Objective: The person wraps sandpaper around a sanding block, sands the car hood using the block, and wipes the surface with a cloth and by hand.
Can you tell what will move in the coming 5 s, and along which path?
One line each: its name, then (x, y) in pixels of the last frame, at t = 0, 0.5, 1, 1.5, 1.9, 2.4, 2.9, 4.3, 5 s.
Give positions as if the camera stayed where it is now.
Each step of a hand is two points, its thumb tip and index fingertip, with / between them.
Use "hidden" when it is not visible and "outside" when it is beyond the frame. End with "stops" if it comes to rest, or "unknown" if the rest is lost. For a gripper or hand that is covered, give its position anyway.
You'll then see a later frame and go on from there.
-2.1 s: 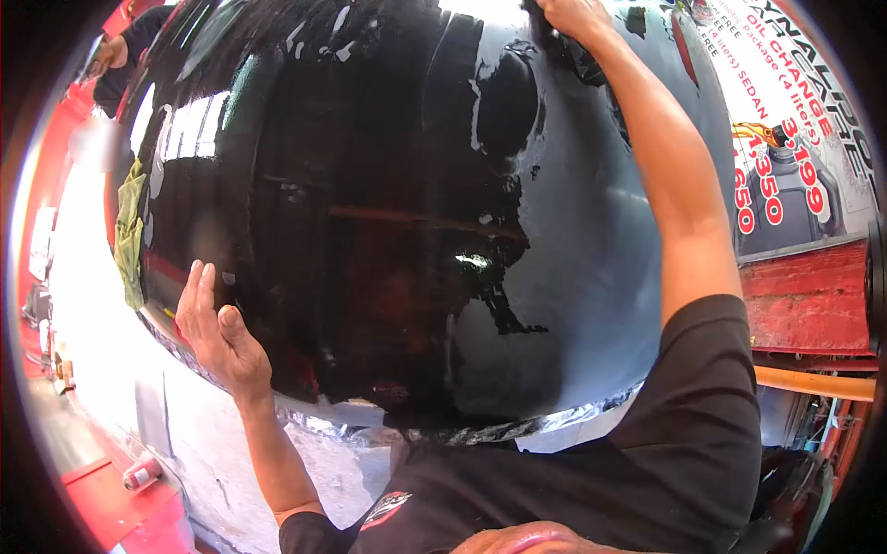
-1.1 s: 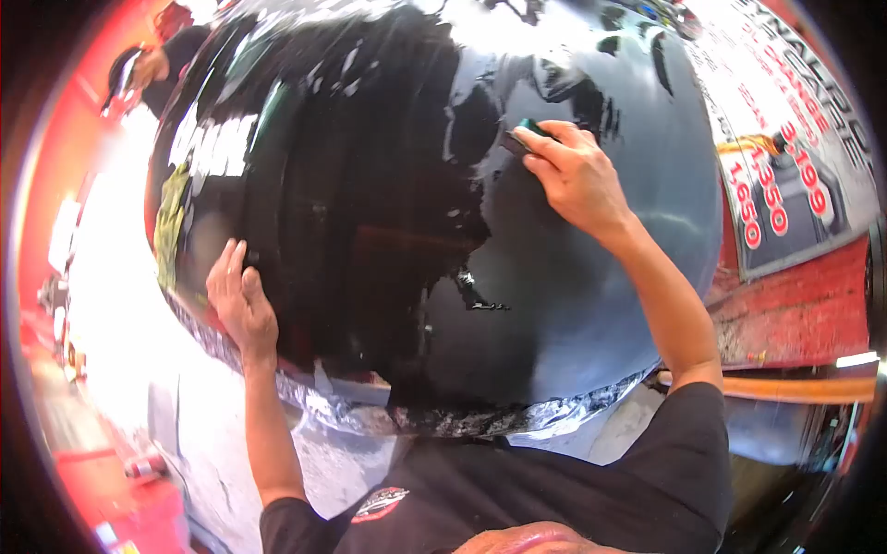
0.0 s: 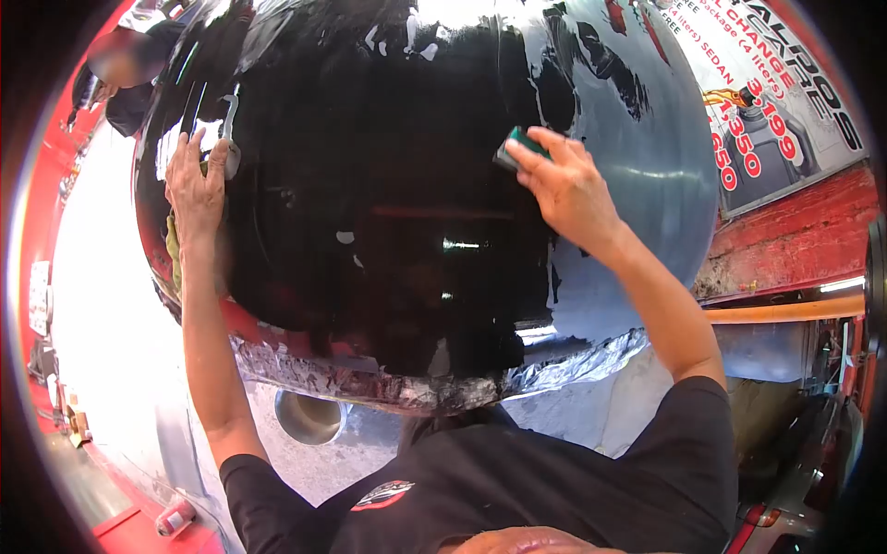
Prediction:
green sanding block wrapped in sandpaper: (517, 150) (513, 34) (478, 14) (424, 57) (410, 63) (408, 30) (415, 4) (418, 38) (590, 372)
left hand: (224, 146)/(200, 131) (231, 137)/(208, 125) (230, 139)/(205, 129) (236, 142)/(209, 134) (236, 142)/(208, 133) (233, 141)/(209, 133) (235, 141)/(209, 134) (232, 140)/(212, 134) (226, 211)/(212, 187)
right hand: (526, 172)/(512, 145) (512, 48)/(505, 34) (485, 15)/(482, 6) (439, 66)/(421, 51) (425, 70)/(407, 54) (419, 29)/(413, 18) (424, 1)/outside (427, 56)/(424, 47) (576, 393)/(595, 369)

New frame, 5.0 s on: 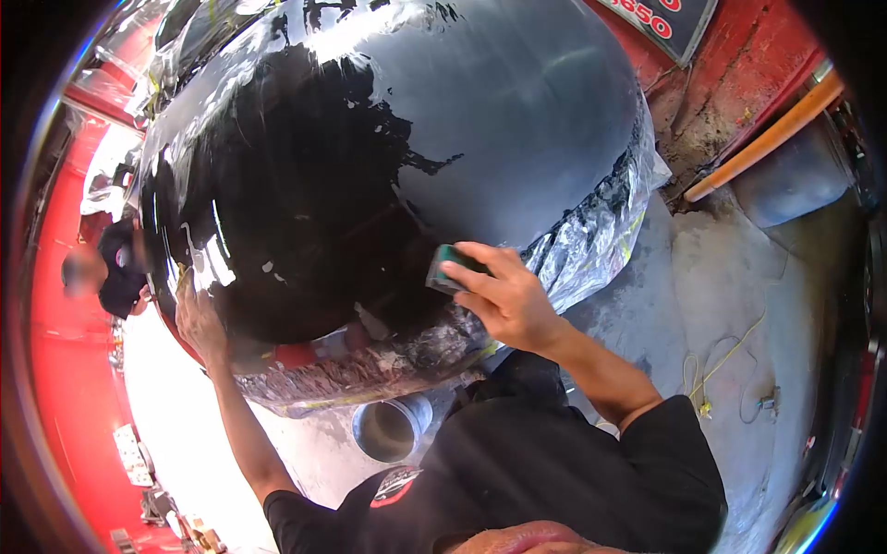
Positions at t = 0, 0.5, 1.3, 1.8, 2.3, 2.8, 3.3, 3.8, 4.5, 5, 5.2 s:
green sanding block wrapped in sandpaper: (452, 270) (632, 207) (704, 212) (696, 179) (688, 156) (683, 154) (691, 162) (681, 72) outside outside outside
left hand: (201, 290)/(190, 282) (256, 276)/(235, 272) (262, 280)/(247, 275) (296, 266)/(279, 270) (304, 261)/(284, 271) (302, 262)/(282, 273) (303, 264)/(284, 274) (299, 273)/(282, 281) (318, 275)/(301, 295) (293, 246)/(274, 266) (294, 246)/(275, 264)
right hand: (459, 298)/(446, 265) (633, 233)/(633, 204) (702, 217)/(705, 203) (698, 182)/(692, 172) (689, 157)/(681, 153) (685, 157)/(678, 157) (691, 162)/(686, 163) (685, 79)/(677, 68) outside outside outside

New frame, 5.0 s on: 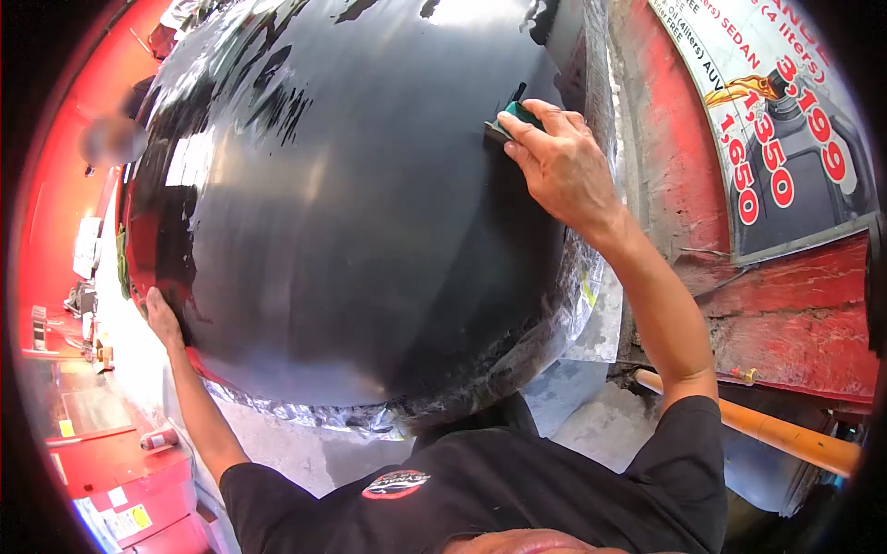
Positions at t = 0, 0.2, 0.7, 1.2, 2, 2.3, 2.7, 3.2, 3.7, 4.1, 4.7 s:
green sanding block wrapped in sandpaper: (510, 123) (506, 88) (499, 75) (501, 60) (486, 93) (485, 82) (480, 67) (490, 63) (530, 151) (576, 128) (553, 66)
right hand: (513, 142)/(507, 115) (515, 101)/(508, 78) (506, 88)/(499, 66) (507, 71)/(501, 51) (490, 100)/(485, 79) (491, 85)/(485, 62) (485, 80)/(483, 58) (491, 75)/(493, 58) (521, 179)/(528, 149) (570, 148)/(579, 126) (557, 80)/(559, 66)

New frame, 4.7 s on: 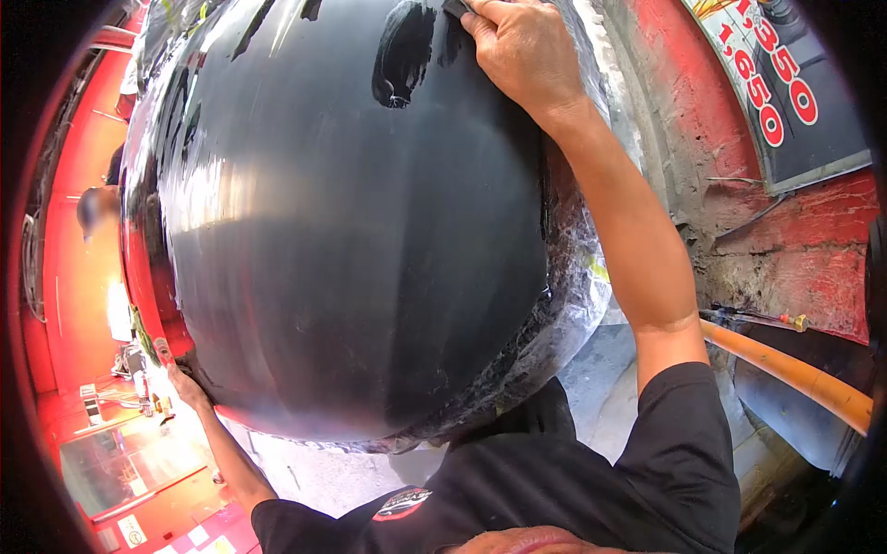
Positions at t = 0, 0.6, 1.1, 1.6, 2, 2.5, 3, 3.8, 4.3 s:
green sanding block wrapped in sandpaper: (459, 8) (469, 29) (462, 20) outside (373, 59) (378, 7) outside (363, 25) (187, 209)
left hand: (170, 364)/(169, 361) (170, 365)/(167, 362) (170, 366)/(168, 362) (170, 367)/(167, 362) (172, 365)/(169, 360) (170, 364)/(170, 361) (169, 365)/(168, 362) (163, 381)/(160, 363) (159, 357)/(150, 345)
right hand: (469, 25)/(468, 5) (467, 39)/(469, 20) (464, 33)/(465, 10) (459, 0)/outside (392, 68)/(369, 47) (390, 18)/(381, 2) (385, 3)/outside (359, 45)/(376, 14) (193, 220)/(189, 199)

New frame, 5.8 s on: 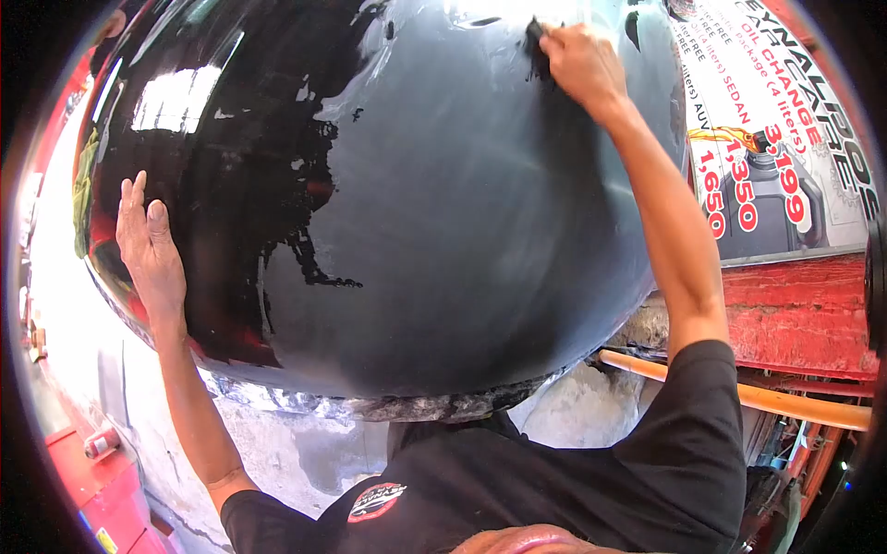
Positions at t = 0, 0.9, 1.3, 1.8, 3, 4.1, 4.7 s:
green sanding block wrapped in sandpaper: (536, 33) (534, 25) (531, 14) (529, 22) (523, 10) (518, 4) (650, 327)
left hand: (156, 202)/(142, 170) (155, 200)/(142, 172) (155, 199)/(142, 173) (155, 198)/(142, 173) (153, 198)/(141, 172) (152, 200)/(141, 171) (240, 317)/(196, 276)
right hand: (545, 39)/(543, 30) (540, 32)/(542, 30) (535, 23)/(536, 20) (535, 34)/(536, 32) (529, 19)/(531, 8) (518, 6)/(523, 6) (637, 351)/(656, 323)

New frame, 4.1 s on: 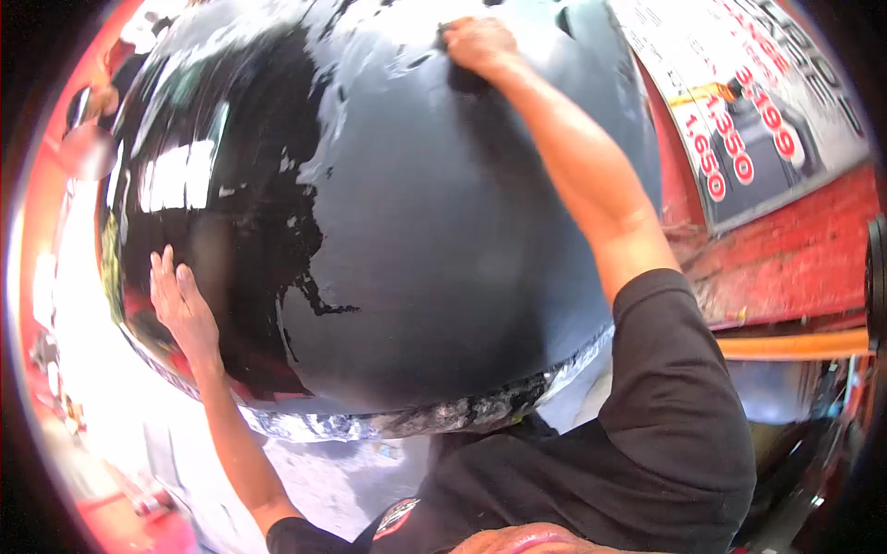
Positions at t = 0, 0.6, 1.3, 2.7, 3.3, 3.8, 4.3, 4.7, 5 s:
green sanding block wrapped in sandpaper: (445, 35) (618, 291) (686, 317) (621, 395) (690, 288) (692, 202) (666, 146) (652, 142) (643, 104)
left hand: (181, 266)/(167, 245) (259, 336)/(224, 309) (619, 347)/(610, 329) (564, 426)/(562, 410) (619, 351)/(611, 329) (642, 288)/(622, 268) (631, 291)/(608, 274) (627, 296)/(603, 278) (626, 300)/(602, 284)
right hand: (444, 37)/(452, 35) (613, 318)/(622, 286) (686, 324)/(684, 308) (622, 402)/(621, 387) (690, 302)/(692, 283) (694, 217)/(696, 198) (667, 161)/(668, 142) (654, 154)/(651, 136) (645, 115)/(642, 100)

